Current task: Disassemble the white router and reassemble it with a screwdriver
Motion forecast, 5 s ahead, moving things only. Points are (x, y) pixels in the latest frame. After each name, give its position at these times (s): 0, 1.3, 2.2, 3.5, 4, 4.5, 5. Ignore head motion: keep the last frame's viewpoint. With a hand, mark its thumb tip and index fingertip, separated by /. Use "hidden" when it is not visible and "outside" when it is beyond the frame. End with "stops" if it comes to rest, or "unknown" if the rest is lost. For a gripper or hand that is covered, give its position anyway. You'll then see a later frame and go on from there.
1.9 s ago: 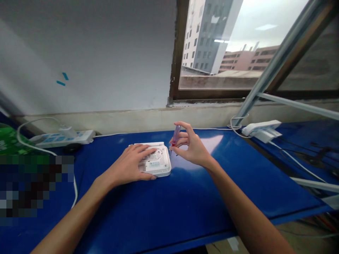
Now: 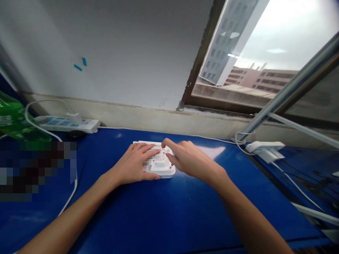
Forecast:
right hand: (170, 154)/(166, 149) (167, 157)/(159, 150) (172, 159)/(159, 143) (169, 159)/(160, 146) (173, 162)/(162, 139) (171, 162)/(160, 143) (167, 160)/(161, 148)

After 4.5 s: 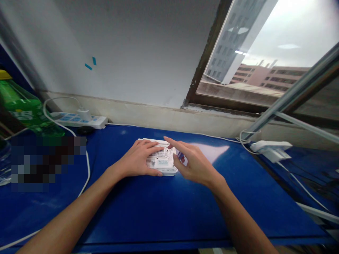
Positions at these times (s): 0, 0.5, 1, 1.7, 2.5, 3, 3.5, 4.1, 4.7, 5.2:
purple-handled screwdriver: (181, 157) (179, 156) (177, 153) (182, 155) (179, 155) (180, 156) (184, 155) (181, 155) (180, 154) (187, 152)
right hand: (175, 157)/(165, 138) (171, 155)/(166, 143) (172, 153)/(167, 144) (175, 155)/(167, 142) (175, 158)/(167, 140) (174, 155)/(167, 143) (178, 154)/(168, 142) (175, 155)/(166, 145) (175, 159)/(170, 138) (183, 152)/(185, 128)

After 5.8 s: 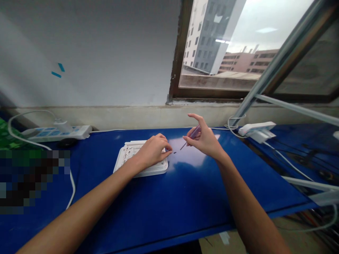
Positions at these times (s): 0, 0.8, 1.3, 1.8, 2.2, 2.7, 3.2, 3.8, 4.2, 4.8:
white router: (142, 159) (142, 159) (141, 164) (134, 164) (137, 163) (141, 160) stops
purple-handled screwdriver: (190, 138) (194, 140) (175, 143) (153, 157) (153, 159) (155, 161) (155, 156) (156, 158) stops
small black screw: (167, 158) (176, 152) hidden hidden hidden hidden hidden hidden hidden hidden
left hand: (172, 153)/(173, 153) (173, 156)/(166, 141) (148, 185)/(152, 147) (140, 185)/(146, 151) (142, 183)/(148, 151) (149, 185)/(152, 152) (151, 184)/(154, 151) stops
right hand: (185, 138)/(188, 116) (190, 140)/(190, 121) (168, 145)/(174, 121) (142, 165)/(148, 158) (147, 163)/(124, 154) (151, 163)/(130, 151) (150, 158)/(140, 152) (157, 162)/(137, 143) (157, 160)/(138, 144) (153, 157)/(141, 149)

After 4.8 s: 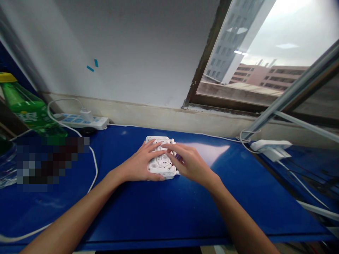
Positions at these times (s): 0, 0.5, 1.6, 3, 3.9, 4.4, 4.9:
purple-handled screwdriver: (177, 157) (178, 160) (174, 160) (174, 158) (173, 158) (183, 150) (201, 140)
left hand: (163, 181)/(168, 151) (157, 158)/(163, 148) (156, 155)/(160, 146) unknown
right hand: (171, 157)/(161, 148) (173, 159)/(160, 141) (166, 162)/(159, 145) (169, 160)/(159, 147) (173, 165)/(161, 145) (180, 155)/(177, 136) (196, 142)/(203, 123)

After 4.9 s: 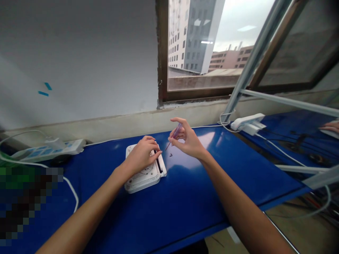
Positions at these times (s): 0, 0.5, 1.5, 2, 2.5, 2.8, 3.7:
white router: (144, 167) (144, 167) (144, 167) (136, 167) (144, 163) stops
purple-handled screwdriver: (173, 137) (185, 135) (180, 138) (165, 143) (169, 140) (169, 142) (165, 154)
left hand: (162, 152)/(161, 155) (172, 152)/(173, 153) (165, 152)/(167, 148) (142, 173)/(142, 147) (141, 158)/(136, 156) (143, 158)/(141, 149) (145, 179)/(146, 153)
right hand: (170, 140)/(171, 120) (182, 138)/(181, 123) (175, 141)/(178, 123) (162, 147)/(167, 132) (164, 143)/(169, 127) (164, 144)/(169, 130) (163, 159)/(160, 146)

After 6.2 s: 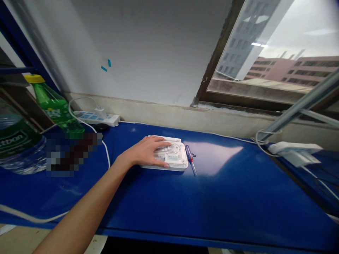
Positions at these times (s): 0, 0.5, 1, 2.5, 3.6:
purple-handled screwdriver: (190, 159) (190, 159) (190, 159) (187, 161) (183, 147)

